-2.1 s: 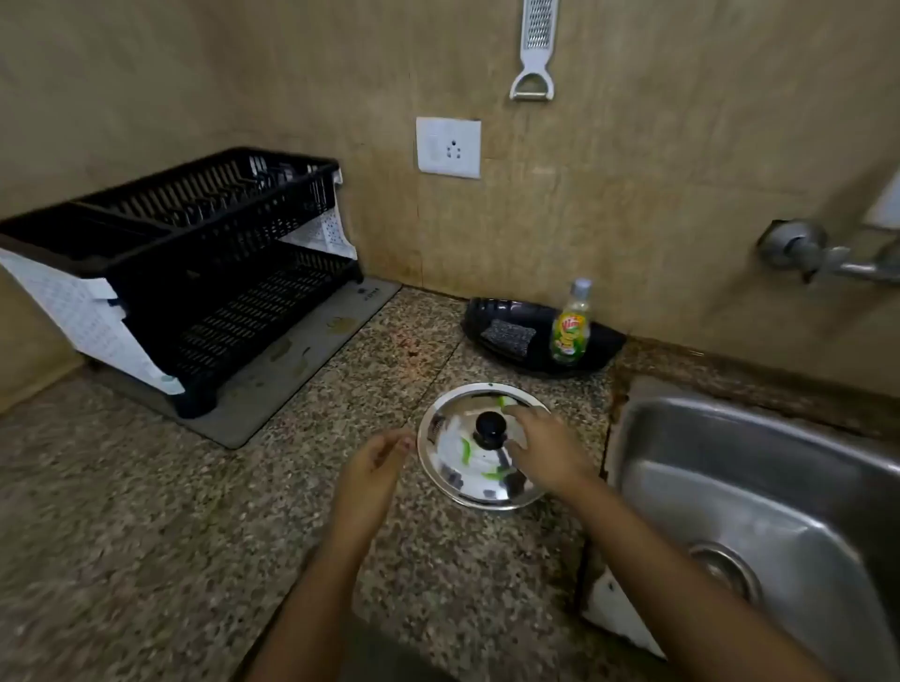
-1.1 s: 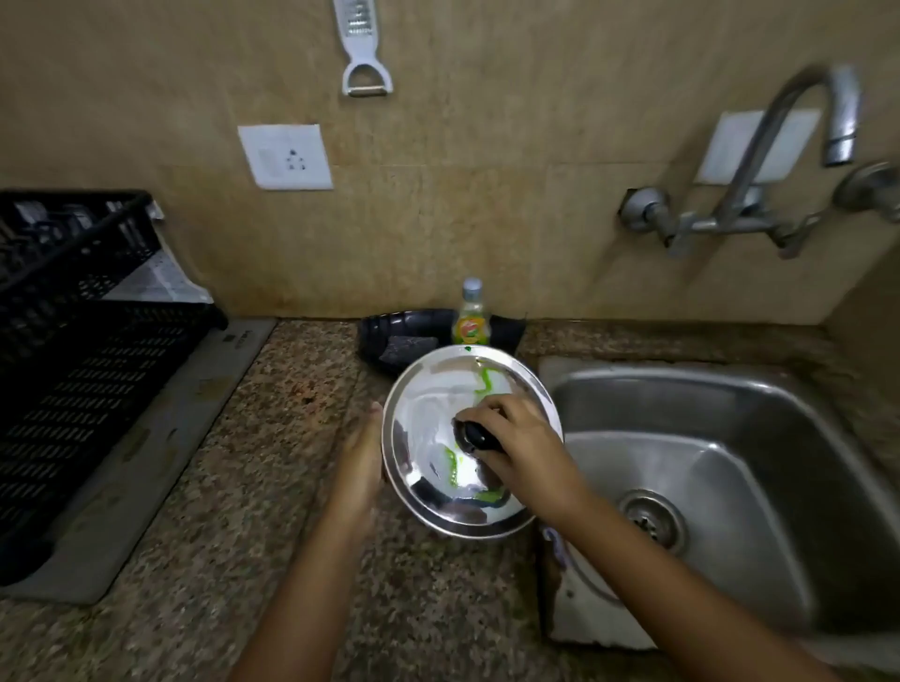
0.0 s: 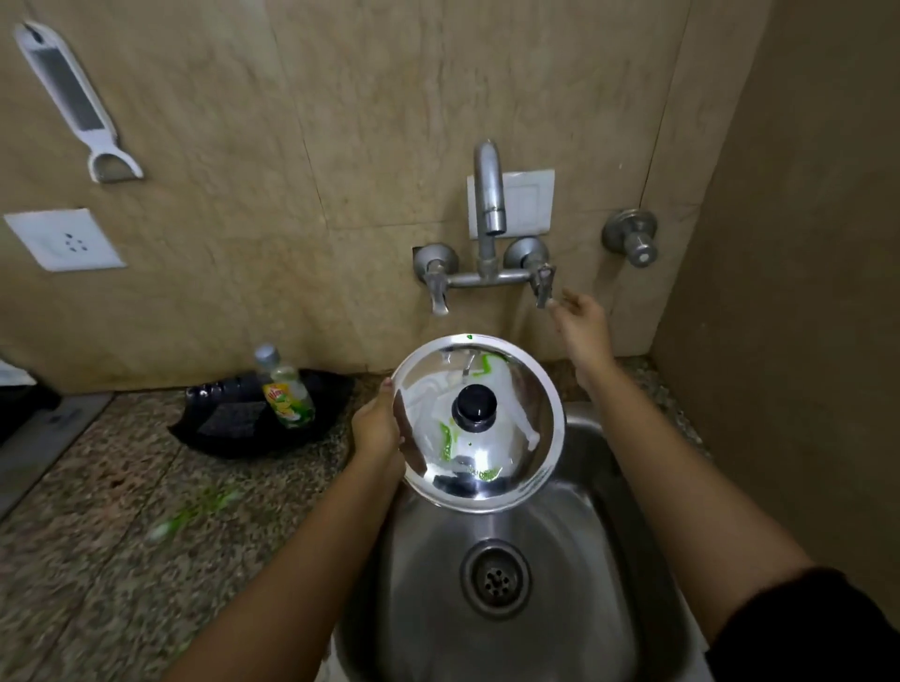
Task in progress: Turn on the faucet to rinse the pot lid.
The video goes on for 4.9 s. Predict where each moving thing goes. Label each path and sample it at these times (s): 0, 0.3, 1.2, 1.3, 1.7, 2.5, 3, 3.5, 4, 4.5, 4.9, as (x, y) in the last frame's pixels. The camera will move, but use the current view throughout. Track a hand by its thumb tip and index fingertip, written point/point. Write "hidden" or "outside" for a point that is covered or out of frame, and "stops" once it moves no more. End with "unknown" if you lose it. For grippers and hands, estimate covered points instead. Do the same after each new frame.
steel pot lid with black knob: (477, 422) (485, 413) (488, 420) (485, 414) (483, 414) (514, 406) (528, 423) (522, 406) (498, 413) (495, 399) (504, 417)
left hand: (392, 382)/(409, 404) (398, 371)/(415, 390) (405, 377)/(425, 394) (401, 376)/(421, 395) (401, 386)/(424, 404) (431, 379)/(454, 395) (442, 376)/(469, 388) (438, 364)/(465, 375) (415, 368)/(438, 385) (410, 372)/(438, 386) (420, 373)/(442, 384)
right hand: (550, 302)/(557, 293) (529, 265)/(531, 289) (508, 377)/(493, 341) (503, 395)/(486, 358) (515, 406)/(502, 367) (483, 439)/(450, 407) (459, 398)/(453, 368) (455, 392)/(451, 354) (511, 375)/(492, 346) (464, 475)/(439, 446) (515, 380)/(496, 348)

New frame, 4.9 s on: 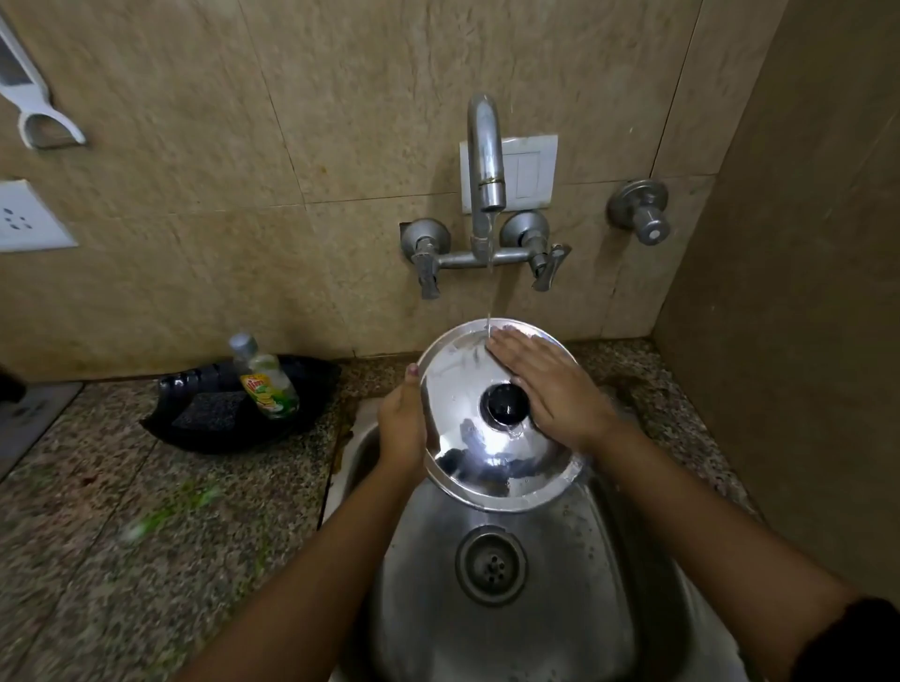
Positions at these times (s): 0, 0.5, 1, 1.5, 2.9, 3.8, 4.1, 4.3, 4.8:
steel pot lid with black knob: (502, 413) (493, 390) (495, 421) (476, 432) (497, 415) (490, 413) (511, 396) (479, 400) (494, 409)
left hand: (410, 366)/(434, 377) (395, 362)/(422, 371) (405, 371)/(431, 387) (391, 379)/(416, 404) (414, 377)/(444, 391) (407, 370)/(437, 387) (417, 360)/(451, 381) (399, 362)/(430, 381) (413, 364)/(444, 382)
right hand: (514, 373)/(493, 337) (457, 477)/(427, 442) (502, 354)/(476, 334) (473, 532)/(435, 474) (511, 399)/(517, 350) (525, 418)/(512, 366) (436, 427)/(430, 370) (526, 412)/(518, 360) (524, 399)/(527, 346)

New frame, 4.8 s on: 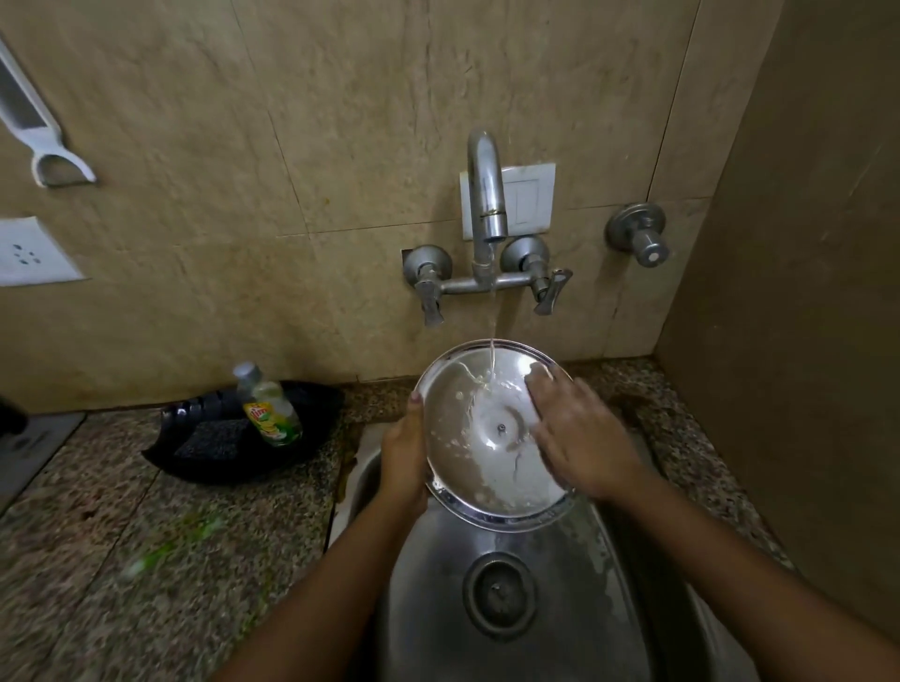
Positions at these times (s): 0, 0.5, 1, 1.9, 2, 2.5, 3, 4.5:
steel pot lid with black knob: (501, 435) (517, 442) (513, 443) (508, 459) (502, 439) (511, 438) (504, 446) (495, 464)
left hand: (418, 390)/(449, 408) (475, 418)/(474, 406) (463, 409)/(469, 402) (480, 407)/(482, 394) (463, 395)/(466, 386) (464, 392)/(466, 387) (471, 394)/(471, 381) (456, 381)/(465, 387)
right hand: (531, 424)/(531, 370) (502, 311)/(512, 358) (432, 362)/(452, 378) (457, 334)/(475, 365) (502, 305)/(511, 350) (551, 262)/(541, 310) (448, 351)/(473, 362) (457, 346)/(486, 365)

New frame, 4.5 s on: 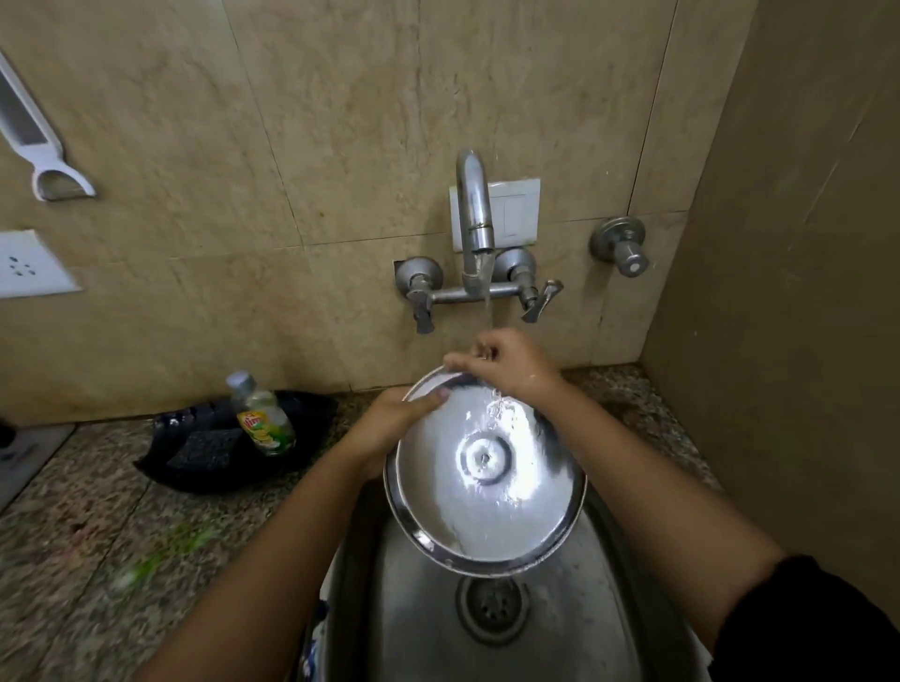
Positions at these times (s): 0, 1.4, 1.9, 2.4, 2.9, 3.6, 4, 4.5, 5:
steel pot lid with black knob: (485, 467) (516, 457) (488, 461) (459, 425) (472, 445) (491, 454) (481, 452) (485, 454) (468, 438)
left hand: (447, 386)/(456, 393) (421, 388)/(454, 418) (462, 414)/(460, 404) (403, 394)/(411, 397) (423, 440)/(431, 456) (424, 378)/(433, 415) (442, 400)/(442, 404) (453, 391)/(452, 398) (404, 376)/(414, 404)
right hand: (448, 353)/(476, 371) (456, 381)/(461, 343) (431, 391)/(458, 393) (526, 453)/(514, 409) (512, 438)/(512, 440) (471, 359)/(471, 352) (474, 350)/(477, 358) (452, 363)/(473, 366) (504, 349)/(500, 353)

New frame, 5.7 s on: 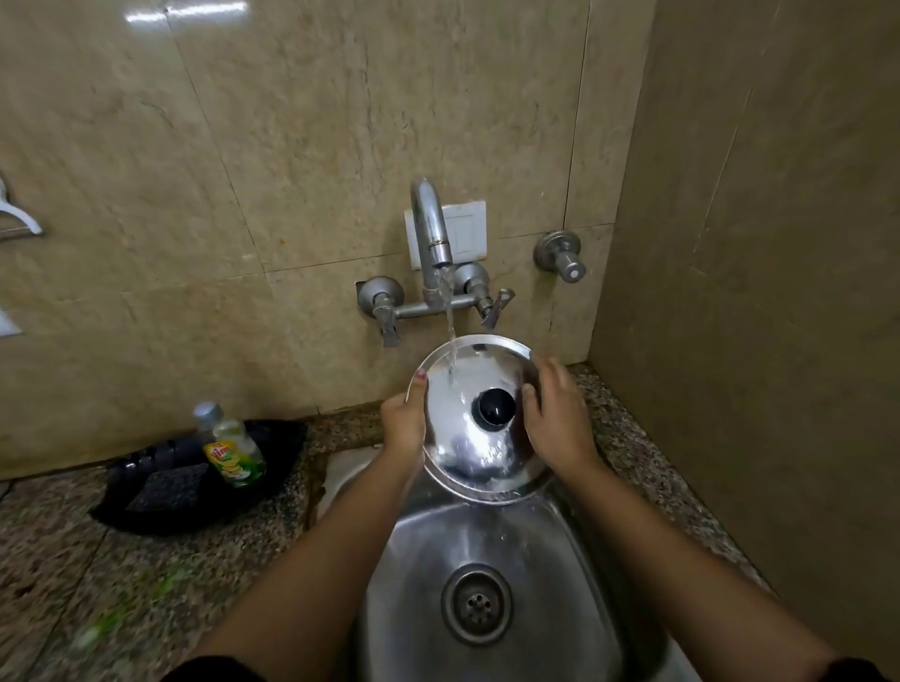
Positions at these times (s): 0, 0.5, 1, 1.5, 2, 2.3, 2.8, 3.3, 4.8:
steel pot lid with black knob: (484, 418) (462, 461) (456, 455) (437, 446) (468, 434) (497, 451) (464, 447) (443, 443) (436, 431)
left hand: (422, 372)/(433, 397) (411, 393)/(409, 427) (394, 394)/(397, 425) (363, 420)/(386, 439) (375, 403)/(437, 407) (404, 393)/(438, 409) (376, 398)/(408, 416) (361, 408)/(403, 435) (350, 386)/(366, 411)
right hand: (528, 384)/(536, 355) (435, 381)/(434, 369) (459, 365)/(450, 365) (489, 449)/(471, 398) (490, 372)/(491, 360) (460, 384)/(476, 339) (448, 403)/(465, 350) (458, 469)/(433, 448) (488, 316)/(494, 308)

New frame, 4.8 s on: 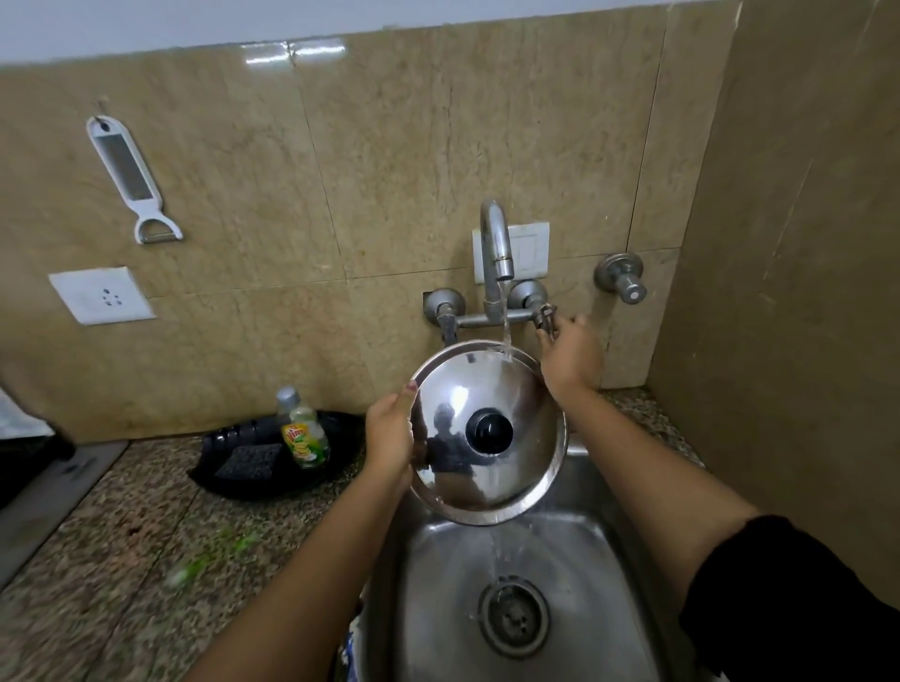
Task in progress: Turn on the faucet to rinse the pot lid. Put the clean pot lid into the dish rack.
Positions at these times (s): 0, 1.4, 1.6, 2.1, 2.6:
steel pot lid with black knob: (487, 432) (470, 412) (359, 364) (9, 300) outside
left hand: (412, 382)/(424, 406) (360, 434)/(379, 421) (248, 404)/(265, 389) outside outside
right hand: (544, 330)/(550, 323) (539, 358)/(527, 369) (445, 334)/(435, 348) (106, 287)/(83, 296) outside

